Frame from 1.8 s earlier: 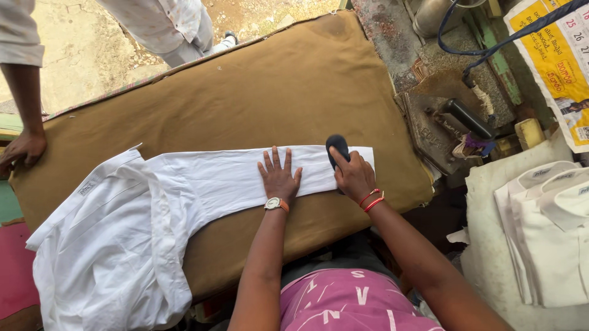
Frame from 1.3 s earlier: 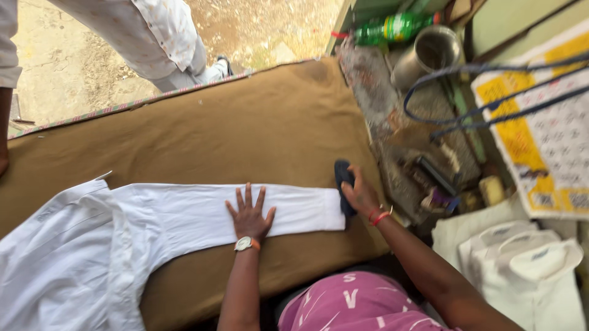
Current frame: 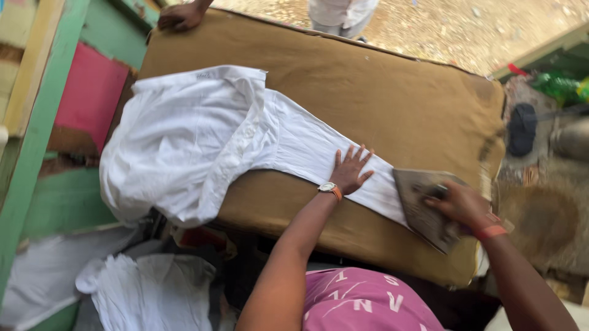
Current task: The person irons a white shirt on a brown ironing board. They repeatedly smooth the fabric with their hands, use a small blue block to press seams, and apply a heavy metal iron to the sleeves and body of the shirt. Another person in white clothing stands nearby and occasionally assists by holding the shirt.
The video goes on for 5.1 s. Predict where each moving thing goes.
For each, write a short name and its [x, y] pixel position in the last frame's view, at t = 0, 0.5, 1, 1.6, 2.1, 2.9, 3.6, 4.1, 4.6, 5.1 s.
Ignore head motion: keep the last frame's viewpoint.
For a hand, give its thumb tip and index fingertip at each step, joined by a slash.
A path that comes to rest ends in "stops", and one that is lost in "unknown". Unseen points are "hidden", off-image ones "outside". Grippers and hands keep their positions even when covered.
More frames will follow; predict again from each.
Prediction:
white long-sleeved shirt: [207, 143] [207, 143] [210, 143] [213, 151] [220, 142] stops
heavy metal iron with black handle: [433, 204] [342, 167] [323, 136] [317, 124] [305, 119] [315, 138] [307, 161] [309, 156] [312, 134] [331, 158]
left hand: [374, 172]/[371, 150] [300, 134]/[302, 118] [280, 93]/[283, 90] [281, 111]/[283, 100] [309, 207]/[306, 177] [294, 184]/[292, 168] [275, 213]/[272, 222] [272, 215]/[267, 225] [255, 202]/[253, 213] [255, 208]/[251, 205]
right hand: [428, 204]/[440, 192] [333, 162]/[350, 157] [311, 135]/[326, 129] [301, 125]/[313, 113] [300, 97]/[313, 94] [315, 117]/[317, 97] [321, 151]/[342, 142] [313, 155]/[335, 132] [311, 130]/[313, 110] [336, 152]/[325, 142]

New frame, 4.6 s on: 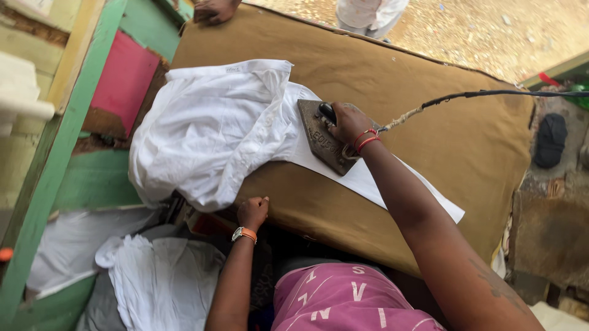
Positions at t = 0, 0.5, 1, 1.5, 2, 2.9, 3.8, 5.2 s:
white long-sleeved shirt: [230, 133] [230, 133] [230, 133] [230, 133] [230, 133] [230, 133] [214, 135] [266, 7]
heavy metal iron with black handle: [331, 133] [349, 158] [382, 182] [388, 180] [423, 198] [461, 214] [409, 176] [444, 136]
left hand: [268, 199]/[265, 210] [268, 205]/[264, 202] [356, 169]/[353, 164] [373, 180]/[377, 168] [404, 202]/[406, 189] [461, 214]/[469, 204] [288, 71]/[286, 68] outside
right hand: [330, 129]/[333, 110] [354, 152]/[343, 142] [466, 253]/[485, 242] [455, 209]/[452, 214] [448, 213]/[447, 222] [467, 280]/[462, 279] [419, 169]/[446, 160] [378, 178]/[377, 175]

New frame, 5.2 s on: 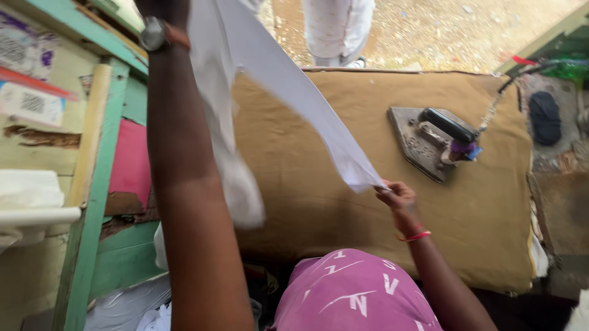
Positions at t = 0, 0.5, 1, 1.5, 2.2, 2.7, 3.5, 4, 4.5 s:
white long-sleeved shirt: [244, 64] [269, 145] [272, 158] [273, 158] [277, 155] [276, 160] stops
heavy metal iron with black handle: [434, 140] [434, 140] [416, 135] [400, 159] [322, 217] [296, 228] [347, 192] [360, 214] [388, 230]
left hand: [212, 43]/[211, 49] [249, 200]/[248, 202] [274, 223]/[270, 225] [271, 217]/[271, 228] [275, 219]/[279, 229] [250, 219]/[251, 213] [336, 191]/[329, 188] [364, 216]/[362, 208] [404, 226]/[396, 212]
right hand: [383, 189]/[382, 186] [480, 206]/[472, 200] [448, 148]/[447, 130] [416, 146]/[425, 123] [343, 215]/[329, 203] [305, 224]/[296, 212] [413, 226]/[413, 215] [438, 228]/[451, 202] [435, 216]/[447, 192]

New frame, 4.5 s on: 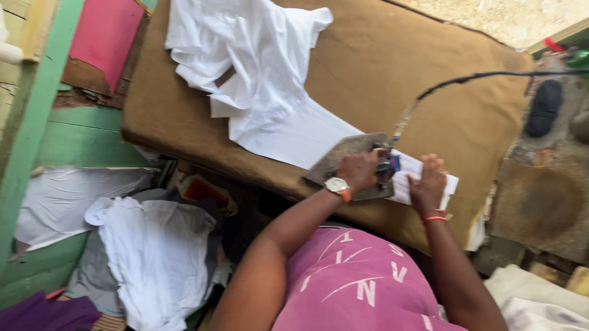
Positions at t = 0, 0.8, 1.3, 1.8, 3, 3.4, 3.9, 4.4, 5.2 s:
white long-sleeved shirt: [262, 83] [262, 83] [262, 83] [262, 83] [264, 63] [263, 62] [302, 58] [303, 62] [413, 97]
heavy metal iron with black handle: [357, 167] [414, 186] [438, 177] [436, 173] [564, 185] [557, 193] stops
left hand: [373, 173]/[371, 159] [419, 191]/[419, 186] [469, 179]/[474, 171] [285, 193]/[264, 189] [258, 94]/[257, 93] [256, 57]/[250, 57] [253, 3]/outside [373, 106]/[372, 99] [223, 195]/[219, 187]
right hand: [406, 175]/[427, 155] [448, 209]/[455, 186] [492, 184]/[495, 173] [438, 159]/[426, 142] [538, 158]/[537, 154] [354, 170]/[354, 154] [378, 53]/[367, 15] [381, 67]/[376, 51] outside

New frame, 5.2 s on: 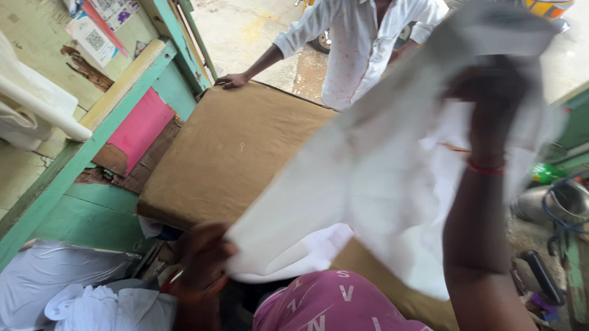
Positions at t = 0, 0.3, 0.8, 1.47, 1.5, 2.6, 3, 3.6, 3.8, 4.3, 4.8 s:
white long-sleeved shirt: [396, 175] [266, 159] [239, 180] [260, 177] [259, 176] [319, 187] [328, 200] [322, 204] [318, 209] [333, 195] [323, 192]
left hand: [242, 248]/[240, 240] [136, 210]/[133, 212] [258, 269]/[261, 260] [281, 274]/[284, 268] [281, 274]/[285, 269] [309, 210]/[310, 203] [274, 171]/[270, 151] [280, 164]/[271, 153] [235, 157]/[236, 162] [238, 192]/[232, 203] [234, 211]/[222, 219]
right hand: [475, 77]/[467, 75] [269, 114]/[265, 102] [348, 212]/[347, 213] [392, 104]/[400, 100] [386, 110]/[392, 105] [385, 212]/[396, 196] [430, 175]/[439, 176] [424, 182]/[425, 180] [391, 221]/[394, 215] [360, 315]/[361, 321] [397, 276]/[392, 285]

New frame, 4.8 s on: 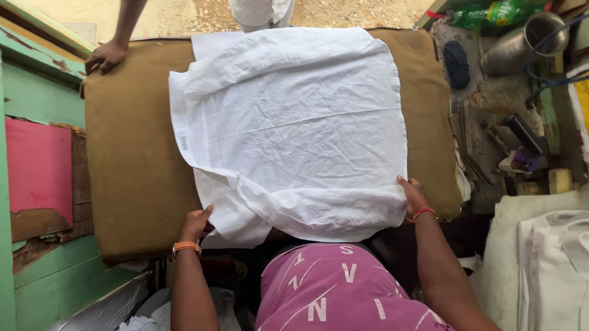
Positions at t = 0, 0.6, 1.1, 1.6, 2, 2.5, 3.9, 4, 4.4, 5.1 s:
small dark blue block: [456, 64] [456, 64] [456, 64] [465, 53] [308, 99] [257, 120] [304, 81] [253, 84] [401, 54] [459, 31]
left hand: [214, 204]/[209, 218] [207, 193]/[204, 193] [412, 179]/[402, 155] [370, 161]/[365, 152] [202, 155]/[195, 146] [207, 167]/[185, 145] [252, 118]/[236, 104] [238, 108]/[220, 95] [236, 110]/[216, 95] [411, 143]/[397, 122]
right hand: [395, 176]/[393, 184] [399, 161]/[402, 154] [384, 94]/[379, 85] [444, 65]/[453, 49] [315, 95]/[309, 78] [269, 136]/[261, 122] [310, 104]/[306, 88] [264, 104]/[252, 90] [387, 74]/[385, 58] [445, 50]/[454, 40]

